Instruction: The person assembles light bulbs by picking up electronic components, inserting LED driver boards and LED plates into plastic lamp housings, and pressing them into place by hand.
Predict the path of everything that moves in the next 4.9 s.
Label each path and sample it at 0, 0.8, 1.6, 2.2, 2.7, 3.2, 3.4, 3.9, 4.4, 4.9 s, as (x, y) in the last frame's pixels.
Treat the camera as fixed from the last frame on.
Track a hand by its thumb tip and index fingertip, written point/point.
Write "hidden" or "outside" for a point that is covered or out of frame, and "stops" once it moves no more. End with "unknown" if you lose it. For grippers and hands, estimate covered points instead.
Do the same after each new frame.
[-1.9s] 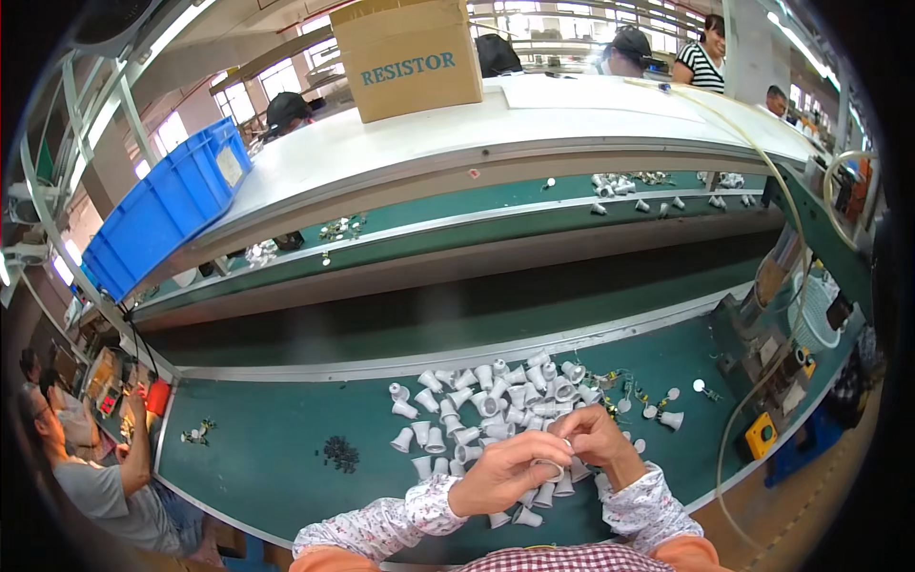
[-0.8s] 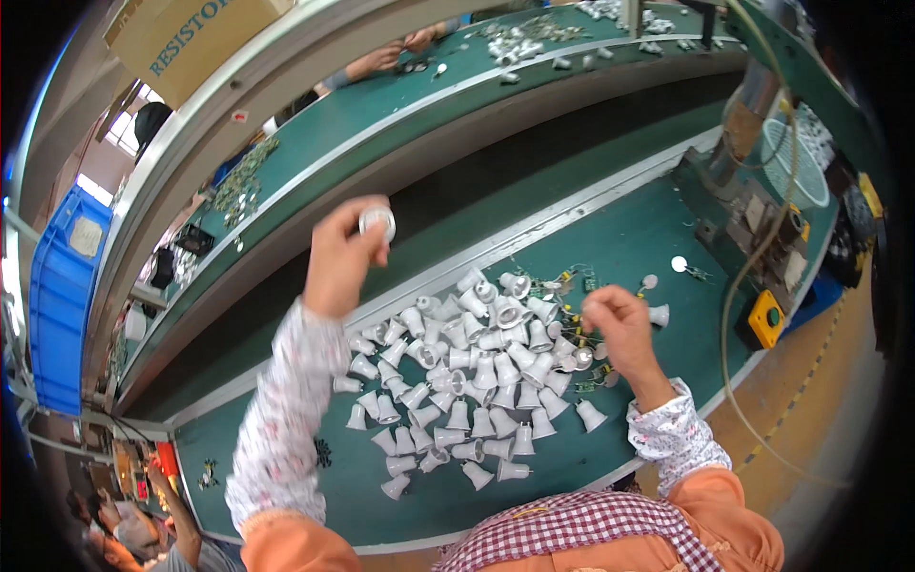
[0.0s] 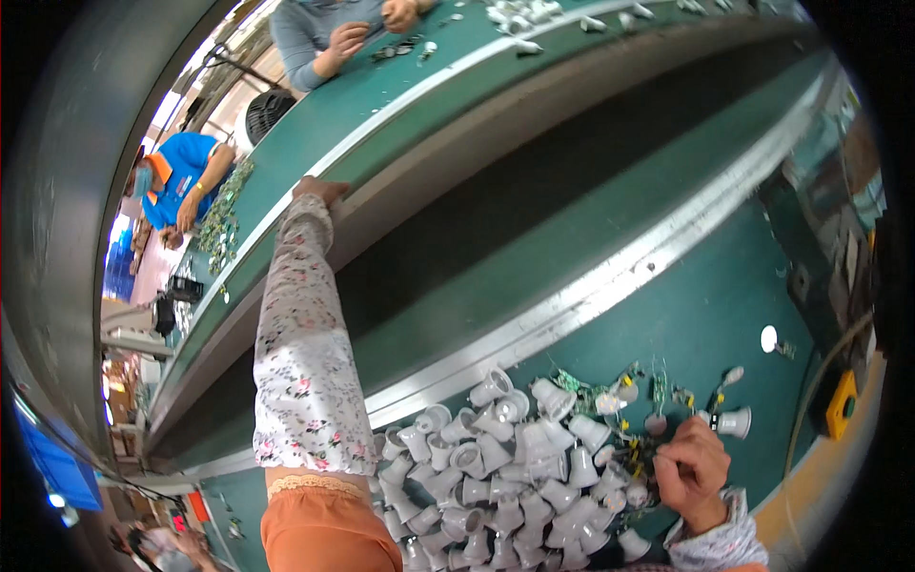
LED driver board with round LED plate: hidden (598, 379) outside (561, 565) (521, 549) (524, 565) (518, 565) (534, 563) outside outside
left hand: (346, 185)/(315, 191) (495, 513)/(496, 482) outside/(535, 542) (477, 556)/(489, 543) (498, 547)/(498, 538) (485, 555)/(485, 543) (468, 555)/(470, 551) (370, 540)/(381, 532) outside outside
right hand: (658, 453)/(665, 452) (613, 379)/(607, 365) outside outside outside/(528, 546) outside/(531, 564) outside/(521, 561) outside/(574, 559) outside outside

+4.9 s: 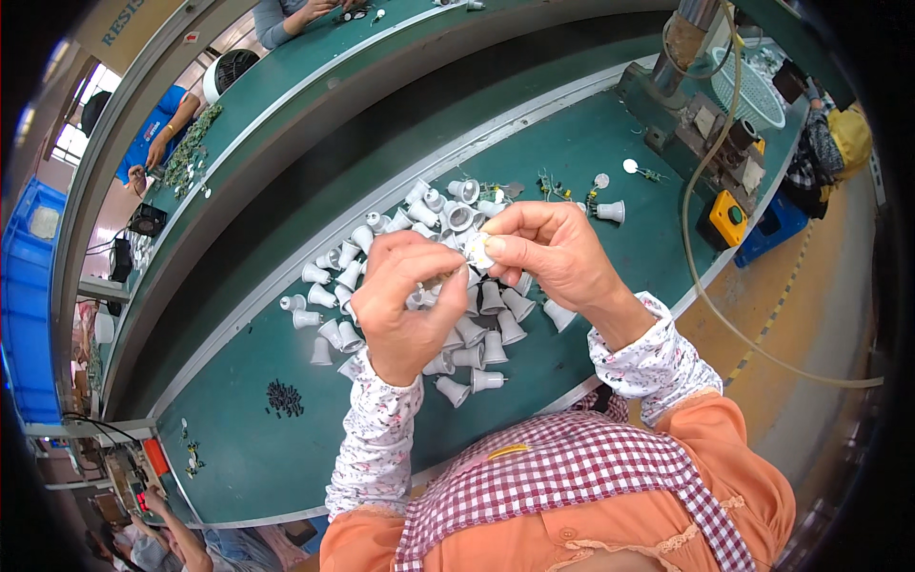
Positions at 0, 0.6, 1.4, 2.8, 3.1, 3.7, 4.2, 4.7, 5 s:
LED driver board with round LED plate: (479, 253) (478, 254) (482, 238) (566, 178) (569, 175) (488, 235) (470, 242) stops
white plastic lamp housing: (498, 263) (498, 263) (498, 263) (498, 263) (499, 245) (472, 264) (462, 269) stops
left hand: (451, 271)/(452, 263) (447, 278)/(437, 241) (458, 268)/(463, 260) (472, 260)/(482, 249) (489, 261)/(500, 253) (481, 270)/(461, 241) (477, 271)/(448, 252) stops
right hand: (492, 241)/(478, 239) (504, 233)/(480, 236) (497, 243)/(487, 233) (579, 180)/(570, 180) (579, 178)/(571, 177) (501, 246)/(507, 234) (485, 254)/(494, 243) (482, 256)/(489, 245) (485, 256)/(495, 250)

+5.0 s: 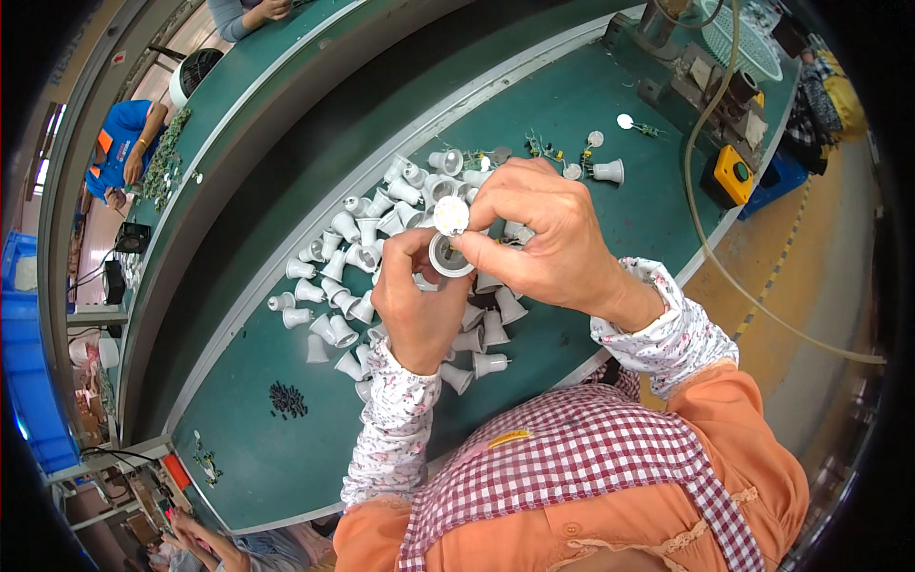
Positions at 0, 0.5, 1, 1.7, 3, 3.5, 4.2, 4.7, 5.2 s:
right hand: (471, 239)/(482, 231) (469, 239)/(480, 231) (468, 243)/(479, 235) (470, 247)/(481, 239) (466, 247)/(482, 239) (468, 248)/(483, 240) (468, 250)/(484, 243) (469, 257)/(483, 253) (473, 253)/(487, 245)

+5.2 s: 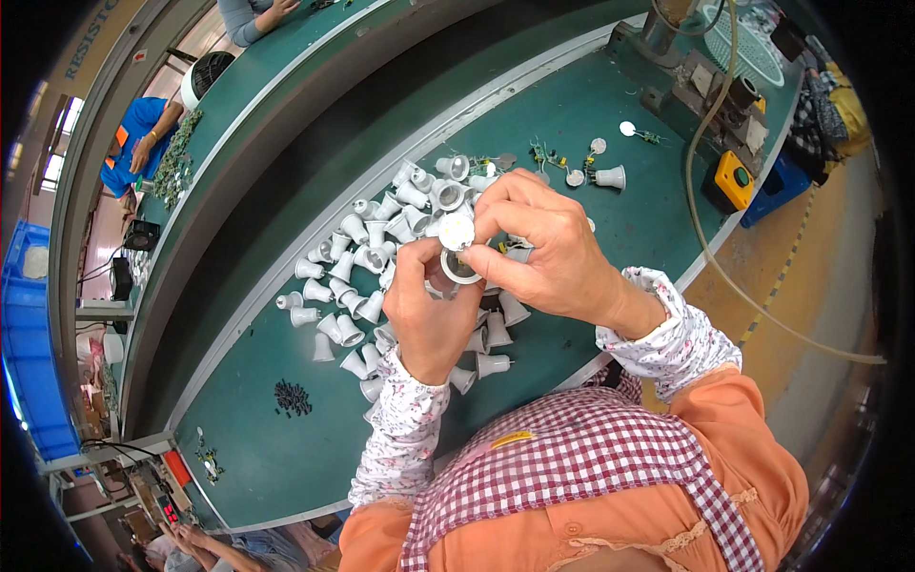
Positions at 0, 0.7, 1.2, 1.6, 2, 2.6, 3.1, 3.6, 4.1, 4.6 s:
LED driver board with round LED plate: (456, 240) (464, 243) (469, 237) (471, 236) (463, 235) (479, 231) (486, 216) (493, 201) (514, 192) (514, 210)
white plastic lamp housing: (462, 265) (466, 269) (470, 261) (473, 261) (469, 261) (478, 253) (493, 193) (467, 227) (481, 212) (479, 234)
left hand: (471, 266)/(443, 247) (477, 270)/(449, 250) (477, 264)/(449, 242) (479, 262)/(452, 239) (472, 257)/(452, 236) (472, 251)/(462, 221) (466, 231)/(428, 184) (422, 216)/(430, 217) (389, 206)/(412, 217) (427, 218)/(441, 229)
right hand: (478, 252)/(491, 245) (482, 255)/(495, 248) (489, 252)/(490, 238) (489, 252)/(492, 237) (482, 252)/(478, 229) (480, 241)/(481, 230) (507, 178)/(484, 187) (482, 222)/(475, 206) (493, 210)/(479, 206) (492, 232)/(478, 218)

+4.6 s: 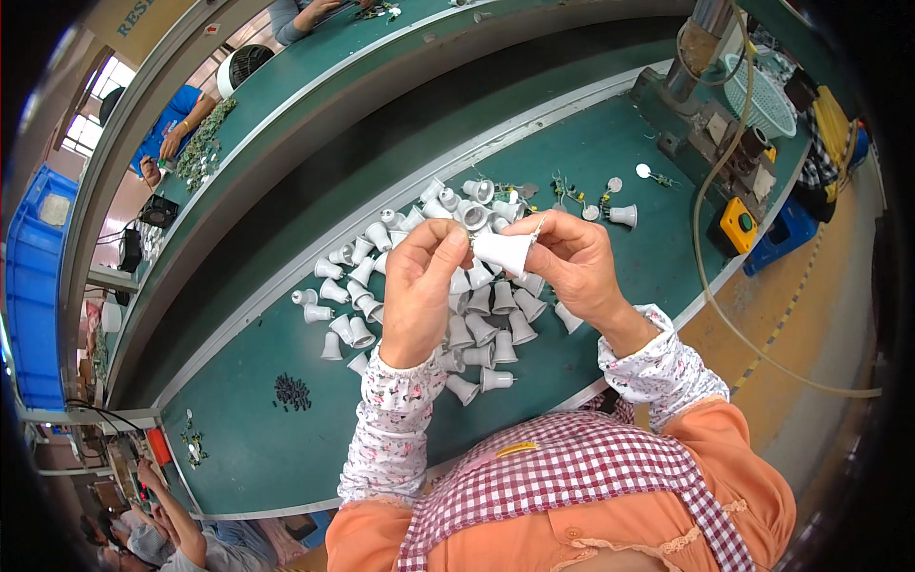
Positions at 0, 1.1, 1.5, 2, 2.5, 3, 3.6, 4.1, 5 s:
LED driver board with round LED plate: (536, 233) (484, 229) (477, 229) (468, 232) (459, 231) (463, 235) (450, 229) hidden hidden
white plastic lamp housing: (503, 252) (477, 244) (457, 241) (467, 235) (459, 234) (463, 237) (450, 233) (479, 256) (484, 285)
left hand: (458, 231)/(469, 243) (474, 240)/(476, 210) (463, 236)/(461, 207) (468, 232)/(468, 204) (463, 235)/(460, 203) (468, 246)/(460, 203) (456, 225)/(455, 197) (478, 294)/(506, 261) (476, 319)/(505, 287)
right hand: (515, 251)/(503, 237) (497, 225)/(494, 202) (489, 224)/(486, 216) (480, 231)/(483, 218) (477, 225)/(476, 214) (476, 227)/(478, 219) (473, 229)/(469, 211) (484, 217)/(484, 224) outside

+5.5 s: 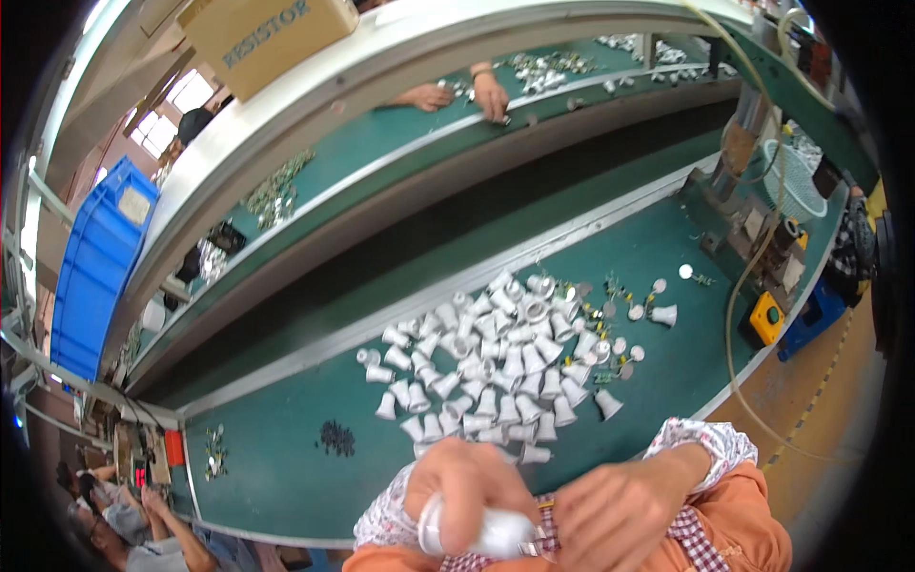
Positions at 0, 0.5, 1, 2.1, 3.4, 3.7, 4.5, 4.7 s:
white plastic lamp housing: (483, 531) (486, 564) outside (546, 328) hidden hidden hidden hidden
LED driver board with round LED plate: hidden hidden hidden hidden (608, 317) (604, 311) (566, 301) (556, 333)
left hand: (443, 525)/(454, 537) outside outside (535, 342)/(560, 306) (400, 157)/(393, 159) (409, 144)/(398, 145) (520, 333)/(514, 315) (534, 327)/(533, 315)
right hand: outside (578, 563)/(575, 539) (584, 568)/(577, 544) (576, 331)/(569, 321) (618, 319)/(620, 308) (611, 319)/(613, 305) (567, 288)/(561, 297) (556, 324)/(551, 327)

